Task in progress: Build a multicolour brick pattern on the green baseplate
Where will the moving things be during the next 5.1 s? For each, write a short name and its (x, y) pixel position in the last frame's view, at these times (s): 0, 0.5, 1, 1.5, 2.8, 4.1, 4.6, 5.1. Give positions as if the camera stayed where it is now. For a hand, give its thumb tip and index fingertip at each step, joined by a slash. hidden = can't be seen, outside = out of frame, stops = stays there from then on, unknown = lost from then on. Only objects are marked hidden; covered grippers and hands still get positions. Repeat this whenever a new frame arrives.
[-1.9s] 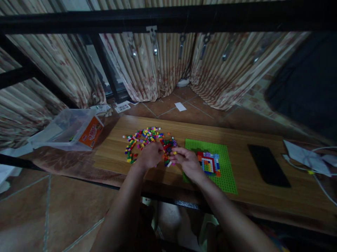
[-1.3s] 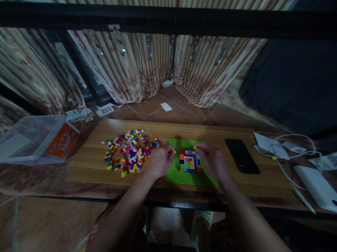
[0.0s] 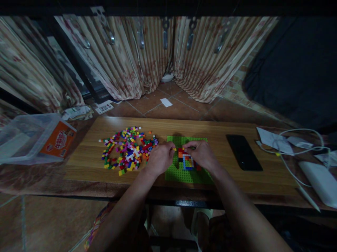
small yellow brick: (174, 149) (175, 149) (174, 149) (172, 148) (174, 148) (178, 153) (182, 154) (186, 153)
left hand: (173, 150)/(175, 150) (173, 151)/(176, 150) (172, 151)/(175, 151) (169, 149)/(173, 146) (171, 150)/(174, 149) (176, 153)/(179, 153) (180, 155)/(184, 155) (183, 154)/(185, 156)
right hand: (186, 148)/(181, 147) (185, 150)/(182, 148) (184, 145)/(181, 145) (177, 146)/(175, 145) (184, 150)/(182, 152) (184, 152)/(182, 151) (188, 146)/(187, 152) (187, 149)/(184, 152)

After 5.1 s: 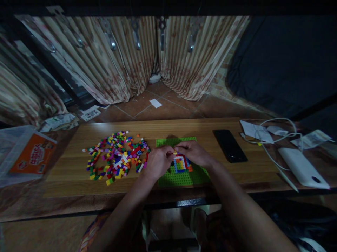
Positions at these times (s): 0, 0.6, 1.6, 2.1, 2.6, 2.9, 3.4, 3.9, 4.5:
left hand: (172, 155)/(174, 156) (172, 153)/(174, 153) (171, 150)/(173, 154) (172, 150)/(174, 153) (171, 150)/(174, 153) (170, 150)/(174, 153) (172, 153)/(175, 153) (172, 153)/(174, 154) (162, 150)/(168, 149)
right hand: (175, 150)/(174, 153) (175, 151)/(173, 152) (175, 149)/(174, 153) (175, 149)/(173, 153) (175, 149)/(173, 154) (176, 150)/(173, 153) (175, 154)/(172, 151) (175, 154)/(173, 152) (182, 148)/(179, 145)

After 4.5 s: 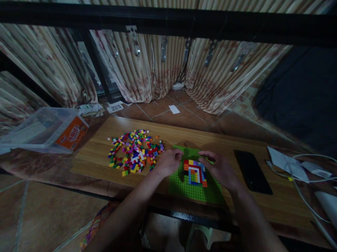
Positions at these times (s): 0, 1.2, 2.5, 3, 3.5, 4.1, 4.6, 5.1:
left hand: (180, 155)/(185, 156) (166, 153)/(168, 151) (145, 149)/(148, 149) (160, 155)/(161, 159) (129, 149)/(134, 145) (131, 152)/(135, 149) (133, 150)/(136, 148) (148, 149)/(148, 149)
right hand: (200, 159)/(197, 155) (187, 159)/(187, 158) (186, 155)/(184, 153) (186, 153)/(182, 151) (187, 154)/(184, 153) (185, 154)/(183, 153) (181, 156)/(178, 155) (175, 157)/(171, 157)

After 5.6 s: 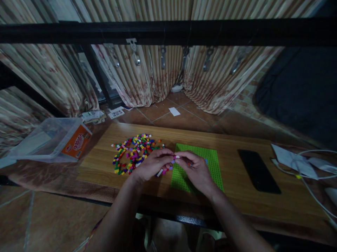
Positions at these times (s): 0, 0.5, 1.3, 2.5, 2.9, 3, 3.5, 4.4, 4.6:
left hand: (176, 157)/(175, 159) (184, 158)/(182, 161) (183, 155)/(179, 163) (154, 158)/(156, 156) (134, 164)/(137, 160) (134, 166)/(137, 161) (140, 164)/(141, 159) (137, 155)/(140, 151) (148, 153)/(150, 153)
right hand: (177, 160)/(174, 155) (181, 157)/(181, 157) (182, 157)/(182, 157) (165, 164)/(160, 164) (165, 164)/(161, 164) (165, 165)/(160, 164) (164, 167)/(159, 168) (163, 168)/(158, 168) (162, 162)/(160, 161)

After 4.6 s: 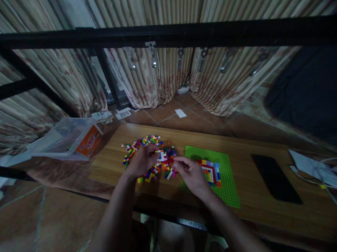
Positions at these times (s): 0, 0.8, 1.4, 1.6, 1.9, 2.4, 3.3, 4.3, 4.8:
white joined brick piece: (161, 155) (180, 159) (180, 163) (179, 163) (152, 154) hidden hidden hidden hidden
blue and white brick piece: hidden hidden hidden hidden hidden (158, 152) (177, 162) (175, 163) hidden
left hand: (160, 154)/(161, 154) (187, 162)/(182, 162) (191, 162)/(183, 166) (186, 162)/(180, 165) (157, 157)/(155, 158) (160, 157)/(160, 159) (182, 161)/(178, 165) (165, 160)/(162, 167) (145, 160)/(146, 160)
right hand: (175, 163)/(172, 162) (184, 159)/(183, 162) (185, 159)/(185, 163) (182, 160)/(181, 163) (174, 163)/(172, 165) (174, 160)/(172, 158) (183, 156)/(182, 157) (172, 157)/(174, 163) (158, 155)/(156, 155)

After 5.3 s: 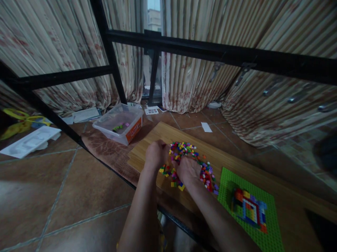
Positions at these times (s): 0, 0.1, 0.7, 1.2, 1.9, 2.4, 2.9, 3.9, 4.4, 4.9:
magenta brick: hidden hidden (184, 162) (195, 162) (202, 167) hidden hidden hidden hidden hidden
left hand: (168, 146)/(167, 150) (170, 146)/(169, 150) (174, 151)/(171, 156) (193, 160)/(193, 164) (207, 162)/(200, 164) (206, 160)/(201, 161) (199, 161)/(198, 163) (178, 160)/(179, 160) (180, 157)/(178, 158) (197, 159)/(194, 158)
right hand: (175, 161)/(181, 164) (176, 161)/(182, 164) (183, 164)/(185, 161) (191, 167)/(194, 162) (205, 164)/(203, 163) (205, 158)/(201, 160) (200, 158)/(196, 162) (186, 163)/(182, 162) (192, 146)/(189, 145) (192, 157)/(190, 159)

